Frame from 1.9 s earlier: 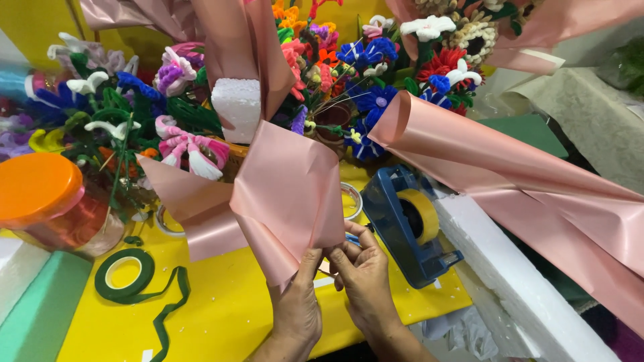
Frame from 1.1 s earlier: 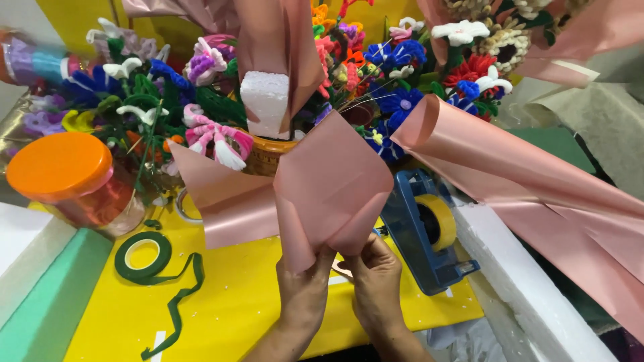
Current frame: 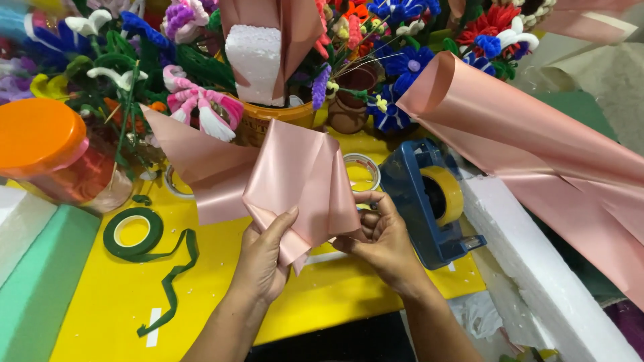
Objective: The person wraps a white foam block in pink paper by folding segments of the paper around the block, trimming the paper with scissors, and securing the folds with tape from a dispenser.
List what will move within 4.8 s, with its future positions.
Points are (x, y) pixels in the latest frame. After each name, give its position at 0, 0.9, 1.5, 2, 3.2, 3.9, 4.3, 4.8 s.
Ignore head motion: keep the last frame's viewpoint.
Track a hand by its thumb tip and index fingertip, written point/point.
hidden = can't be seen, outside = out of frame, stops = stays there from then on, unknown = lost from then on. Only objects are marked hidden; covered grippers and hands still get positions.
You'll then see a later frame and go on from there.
small pink wrapping paper sheet: (300, 189) (302, 193) (321, 182) (326, 199) (320, 202) (306, 190) (312, 181) (311, 192)
left hand: (295, 209)/(291, 196) (297, 210)/(292, 198) (338, 237)/(317, 206) (312, 250)/(292, 206) (346, 272)/(360, 258) (342, 248)/(345, 239) (321, 231)/(332, 228) (337, 236)/(339, 241)
right hand: (333, 243)/(352, 201) (333, 253)/(337, 227) (328, 252)/(327, 247) (326, 245)/(326, 249) (379, 240)/(386, 257) (351, 243)/(359, 256) (395, 243)/(372, 240) (346, 245)/(348, 240)

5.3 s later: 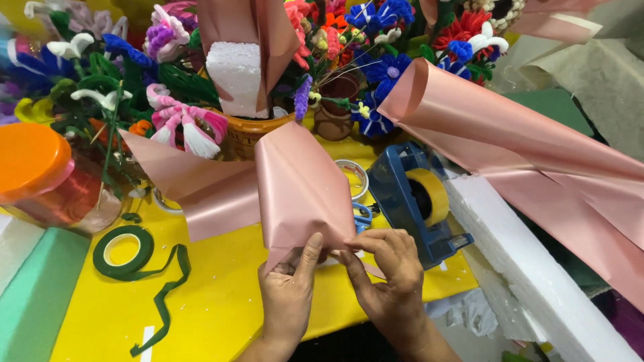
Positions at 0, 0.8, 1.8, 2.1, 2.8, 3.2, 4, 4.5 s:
small pink wrapping paper sheet: (304, 193) (318, 188) (302, 199) (294, 185) (304, 185) (292, 184) (314, 177) (354, 202)
left hand: (320, 241)/(323, 237) (326, 244)/(326, 241) (319, 238)/(310, 228) (312, 235)/(310, 229) (321, 236)/(320, 231) (314, 231)/(314, 226) (316, 237)/(312, 242) (327, 273)/(311, 254)
right hand: (339, 252)/(348, 244) (329, 252)/(339, 256) (332, 251)/(332, 245) (332, 254)/(327, 256) (334, 246)/(341, 247) (328, 265)/(332, 262) (390, 291)/(416, 255) (357, 227)/(385, 178)

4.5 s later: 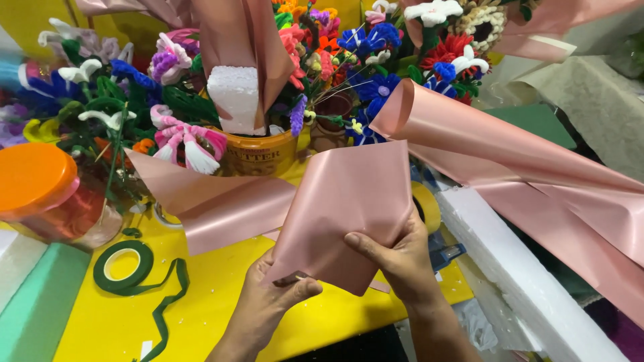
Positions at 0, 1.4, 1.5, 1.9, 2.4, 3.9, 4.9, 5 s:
small pink wrapping paper sheet: (347, 213) (345, 220) (344, 220) (344, 219) (333, 218) (293, 272) (297, 224) (315, 230)
left hand: (321, 283)/(306, 265) (293, 301)/(298, 276) (292, 281)/(302, 277) (294, 279)/(296, 272) (277, 277)/(287, 254) (215, 251)/(274, 222) (271, 229)/(243, 202) (267, 237)/(255, 209)
right hand: (349, 237)/(377, 190) (345, 236)/(371, 193) (347, 237)/(370, 194) (341, 237)/(365, 197) (324, 237)/(350, 191) (318, 249)/(317, 260) (351, 219)/(346, 217) (352, 217)/(341, 217)

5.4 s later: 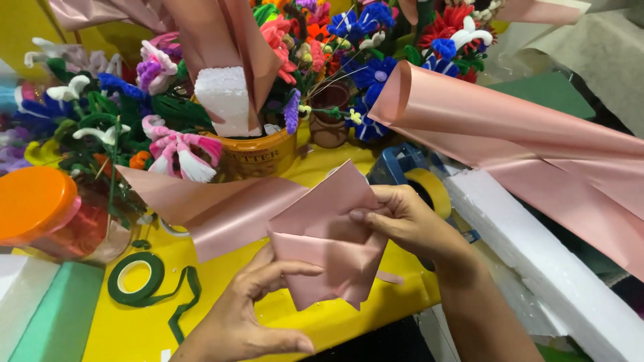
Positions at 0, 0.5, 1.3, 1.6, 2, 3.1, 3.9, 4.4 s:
small pink wrapping paper sheet: (330, 239) (308, 232) (287, 229) (283, 223) (286, 222) (292, 225) (309, 189) (316, 191)
left hand: (314, 347)/(317, 276) (296, 245)/(291, 210) (271, 234)/(230, 189) (247, 226)/(253, 201) (245, 230)/(248, 194) (299, 245)/(286, 221) (327, 274)/(296, 235) (306, 260)/(289, 241)
right hand: (352, 216)/(338, 215) (356, 192)/(353, 156) (344, 257)/(343, 248) (339, 255)/(339, 263) (340, 250)/(348, 255) (339, 250)/(334, 240) (330, 249)/(344, 248) (322, 251)/(329, 246)

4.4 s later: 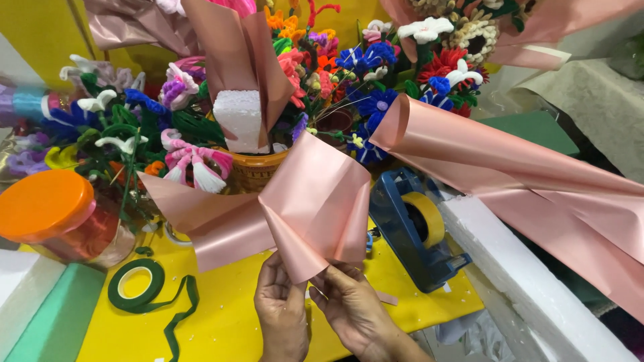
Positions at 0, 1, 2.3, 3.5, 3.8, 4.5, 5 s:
small pink wrapping paper sheet: (318, 206) (316, 208) (280, 231) (281, 228) (281, 226) (277, 226) (265, 226)
piece of clear tape: hidden hidden hidden (451, 223) (460, 253) (467, 269) (348, 258)
left hand: (306, 271)/(290, 252) (308, 269)/(304, 261) (299, 257)/(287, 239) (302, 255)/(284, 232) (303, 255)/(284, 232) (298, 254)/(282, 231) (293, 248)/(275, 232)
right hand: (321, 264)/(328, 260) (320, 267)/(327, 256) (328, 270)/(336, 255) (461, 240)/(458, 231) (460, 264)/(466, 247) (460, 286)/(470, 260) (355, 270)/(350, 246)

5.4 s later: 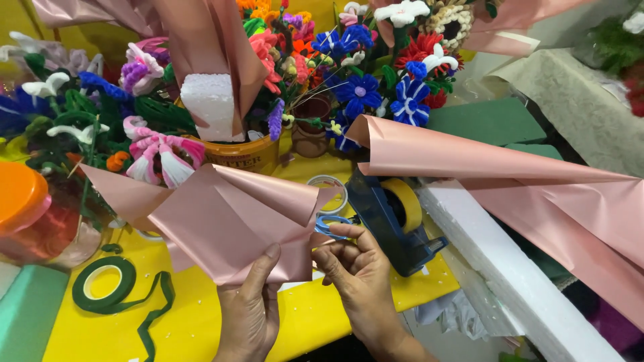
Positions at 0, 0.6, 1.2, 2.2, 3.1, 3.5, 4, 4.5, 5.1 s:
small pink wrapping paper sheet: (241, 223) (245, 233) (244, 232) (281, 248) (328, 177) (322, 184) (321, 184) (318, 203) (312, 240)
white foam block with pink paper attached: (209, 105) (209, 105) (209, 105) (209, 105) (198, 93) (218, 89) (247, 107) (152, 250) (258, 277)
left hand: (274, 248)/(246, 225) (268, 284)/(286, 258) (283, 259)/(248, 223) (276, 286)/(268, 266) (206, 116)/(175, 73) (216, 112)/(187, 56) (233, 126)/(229, 90) (148, 269)/(146, 221) (260, 322)/(251, 251)
right hand: (316, 254)/(329, 232) (314, 253)/(322, 229) (305, 256)/(321, 214) (323, 312)/(314, 241) (319, 222)/(339, 200) (319, 219)/(337, 202) (323, 223)/(340, 200) unknown

